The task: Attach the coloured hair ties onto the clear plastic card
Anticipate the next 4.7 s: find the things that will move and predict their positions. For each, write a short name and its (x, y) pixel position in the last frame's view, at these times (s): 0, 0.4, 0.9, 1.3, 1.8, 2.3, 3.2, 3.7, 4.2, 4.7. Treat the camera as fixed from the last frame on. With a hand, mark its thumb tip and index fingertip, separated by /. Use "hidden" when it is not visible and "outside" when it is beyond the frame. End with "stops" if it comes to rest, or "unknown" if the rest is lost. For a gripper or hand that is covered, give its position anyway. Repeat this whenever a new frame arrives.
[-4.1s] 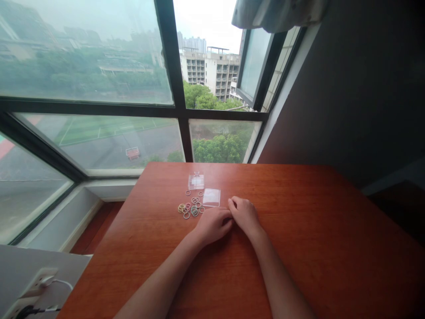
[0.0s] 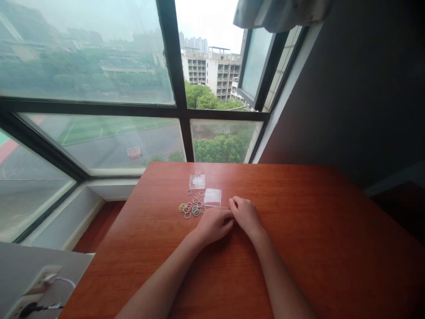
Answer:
clear plastic card with hook: (197, 182) (197, 182) (197, 182) (197, 182) (197, 182) (197, 182) (197, 182) (198, 181) (207, 190) (229, 199)
clear plastic square lid: (212, 197) (212, 197) (212, 197) (212, 197) (212, 197) (212, 197) (212, 197) (213, 197) (225, 199) (243, 196)
pile of coloured hair ties: (192, 208) (192, 208) (192, 208) (192, 208) (192, 208) (192, 208) (192, 208) (192, 208) (199, 209) (203, 216)
left hand: (231, 221)/(233, 224) (231, 222)/(233, 224) (231, 221)/(233, 224) (230, 222)/(233, 224) (231, 222)/(233, 224) (231, 222)/(233, 224) (190, 188)/(192, 181) (190, 190)/(192, 186) (199, 195)/(200, 195) (224, 213)/(227, 210)
right hand: (232, 200)/(233, 208) (232, 200)/(233, 209) (232, 200)/(233, 209) (232, 200)/(233, 209) (232, 200)/(233, 209) (232, 200)/(233, 208) (226, 203)/(223, 201) (223, 207)/(220, 206) (233, 201)/(233, 202) (252, 199)/(251, 192)

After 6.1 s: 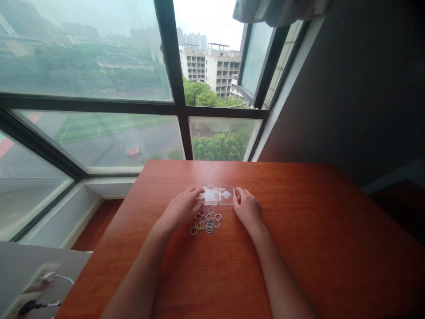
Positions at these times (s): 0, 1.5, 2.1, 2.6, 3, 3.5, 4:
pile of coloured hair ties: (207, 222) (221, 220) (221, 220) (221, 220) (221, 226) stops
left hand: (202, 200)/(203, 195) (211, 223)/(214, 224) (205, 207)/(206, 207) (204, 212)/(204, 210) (214, 222)/(216, 222) (202, 215)/(204, 217) (205, 217)/(204, 220)
right hand: (237, 197)/(235, 193) (231, 204)/(227, 204) (233, 204)/(229, 205) (231, 208)/(228, 208) (225, 216)/(221, 215) (235, 226)/(233, 228) (227, 235)/(226, 230)

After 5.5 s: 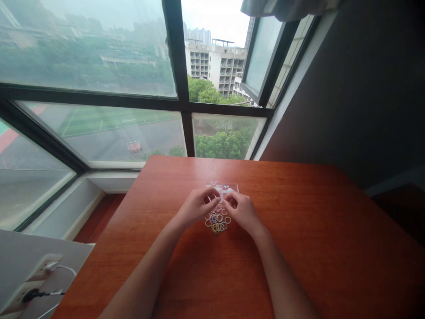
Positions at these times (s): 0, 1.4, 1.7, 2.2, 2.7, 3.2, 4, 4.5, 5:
left hand: (217, 200)/(218, 200) (212, 197)/(213, 199) (211, 195)/(212, 198) (220, 199)/(221, 201) (214, 195)/(216, 197) (205, 189)/(207, 189) (209, 191)/(212, 192) (222, 201)/(223, 202) (211, 192)/(212, 194)
right hand: (225, 202)/(225, 204) (229, 209)/(227, 209) (229, 209)/(228, 212) (226, 201)/(224, 202) (226, 201)/(225, 202) (228, 208)/(226, 209) (228, 202)/(227, 203) stops

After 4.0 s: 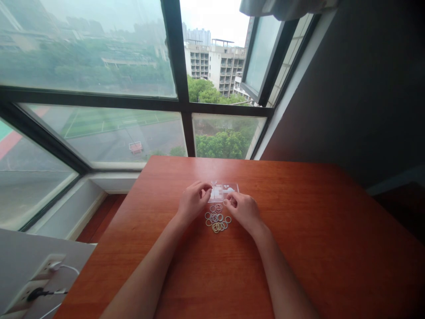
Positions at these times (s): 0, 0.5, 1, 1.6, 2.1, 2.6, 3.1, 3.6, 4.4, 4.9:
left hand: (210, 191)/(212, 192) (222, 200)/(223, 202) (211, 192)/(212, 194) (208, 187)/(209, 187) (208, 185)/(209, 185) (207, 188)/(208, 187) (207, 189)/(209, 189) (216, 191)/(218, 191) (211, 188)/(212, 189) (205, 185)/(206, 184)
right hand: (228, 201)/(228, 202) (227, 200)/(226, 200) (226, 202)/(223, 203) (223, 209)/(220, 208) (222, 211)/(219, 212) (224, 208)/(219, 210) (227, 209)/(225, 207) (227, 203)/(224, 203) (228, 200)/(227, 201) (228, 209)/(227, 209)

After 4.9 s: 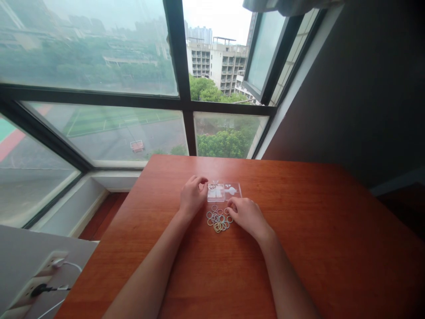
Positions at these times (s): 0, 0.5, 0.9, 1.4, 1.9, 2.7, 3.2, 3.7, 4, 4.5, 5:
left hand: (206, 184)/(208, 183) (209, 187)/(212, 186) (225, 196)/(226, 196) (226, 198)/(227, 199) (210, 186)/(210, 188) (208, 186)/(210, 186) (209, 187)/(211, 187) (216, 189)/(217, 189) (225, 198)/(227, 197) (211, 186)/(212, 188) (209, 185)/(210, 184)
right hand: (230, 208)/(229, 209) (230, 209)/(228, 210) (231, 197)/(231, 199) (232, 197)/(231, 197) (226, 201)/(224, 201) (221, 215)/(216, 215) (223, 214)/(220, 215) (228, 201)/(226, 201) (230, 196)/(229, 198) (228, 199)/(226, 199) (221, 210)/(218, 211)

